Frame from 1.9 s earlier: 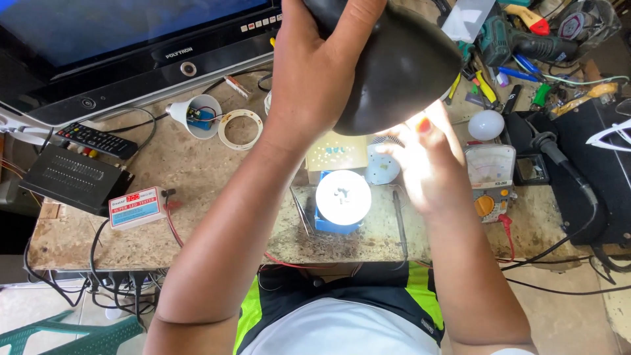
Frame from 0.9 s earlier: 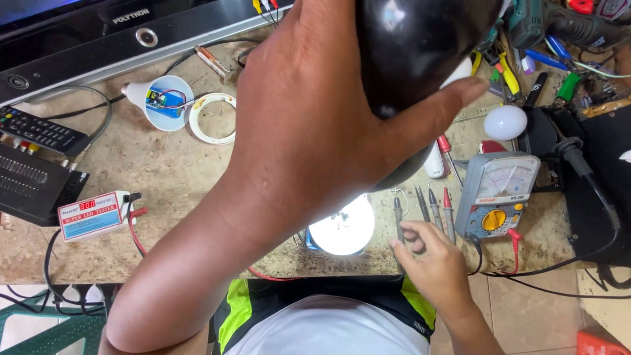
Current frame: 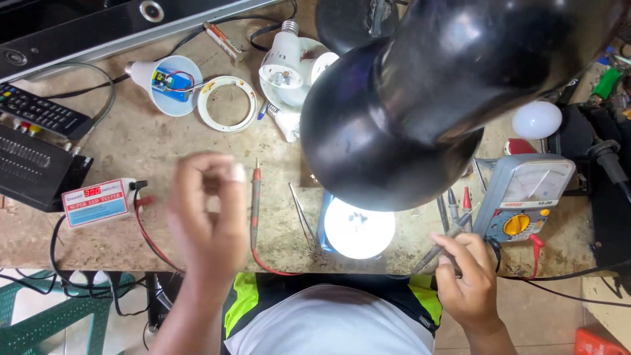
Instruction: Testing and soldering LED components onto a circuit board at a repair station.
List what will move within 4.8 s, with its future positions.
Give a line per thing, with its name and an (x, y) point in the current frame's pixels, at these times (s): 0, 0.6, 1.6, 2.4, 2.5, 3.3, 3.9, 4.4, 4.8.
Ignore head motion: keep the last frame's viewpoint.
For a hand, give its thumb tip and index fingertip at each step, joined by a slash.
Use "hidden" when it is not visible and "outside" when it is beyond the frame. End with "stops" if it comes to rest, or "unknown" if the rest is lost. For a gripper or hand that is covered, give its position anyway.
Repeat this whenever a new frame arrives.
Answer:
gray test probe with red tip and red lead: (255, 205) (250, 202) (226, 260) (290, 245) (292, 245) (295, 246) (287, 248) stops
gray test probe with black tip and black lead: (439, 248) (496, 272) (467, 250) (438, 231) (438, 231) (442, 207) (449, 215) (439, 231) (436, 241)
left hand: (232, 168)/(232, 162) (256, 209)/(242, 196) (259, 242)/(262, 204) (323, 232)/(323, 217) (322, 230)/(325, 215) (325, 229)/(326, 216) (320, 230)/(319, 217) (318, 235)/(318, 217) (318, 235)/(317, 221)
right hand: (447, 256)/(435, 234) (485, 269)/(487, 240) (435, 234)/(436, 219) (405, 217)/(402, 213) (403, 215)/(402, 211) (396, 201)/(394, 191) (412, 202)/(409, 202) (409, 214)/(407, 210) (402, 221)/(405, 219)

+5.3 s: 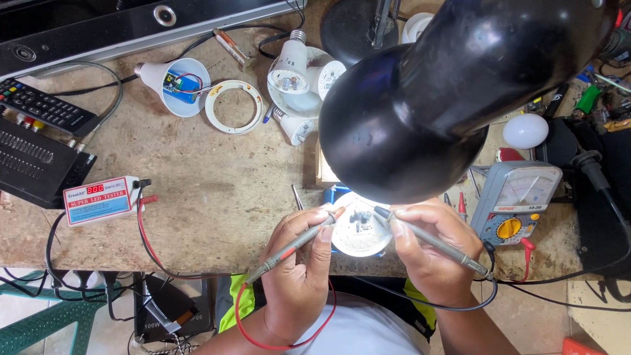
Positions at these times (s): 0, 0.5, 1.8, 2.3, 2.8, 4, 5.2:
gray test probe with red tip and red lead: (294, 246) (292, 248) (300, 238) (298, 241) (253, 247) (238, 231) (208, 203)
gray test probe with black tip and black lead: (431, 240) (429, 245) (429, 230) (430, 231) (460, 243) (420, 261) (258, 227)
left hand: (322, 230)/(323, 218) (320, 232)/(319, 221) (325, 222)/(331, 213) (324, 226)/(326, 216) (272, 232)/(272, 218) (231, 253)/(225, 242) (217, 311)/(213, 314)
right hand: (397, 220)/(397, 218) (393, 226)/(395, 221) (396, 216)/(397, 210) (395, 217)/(395, 211) (443, 229)/(453, 217) (413, 285)/(414, 286) (244, 292)/(235, 283)

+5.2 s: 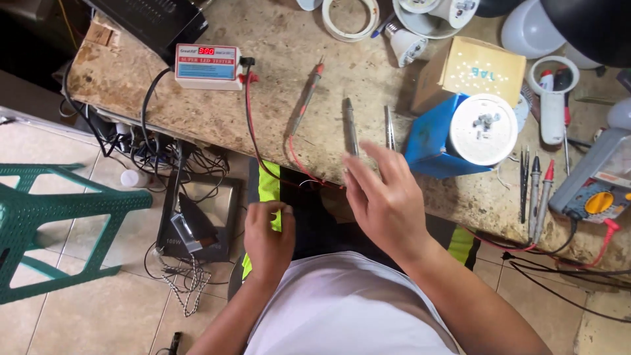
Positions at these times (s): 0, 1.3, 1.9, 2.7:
thin silver solder wire: (311, 182) (320, 207) (329, 196) (324, 225)
left hand: (285, 210)/(282, 209) (318, 200)/(321, 202) (323, 195)/(324, 209) (305, 227)/(304, 220)
right hand: (350, 172)/(345, 160) (319, 213)/(312, 209) (335, 200)/(323, 203) (345, 198)/(334, 202)

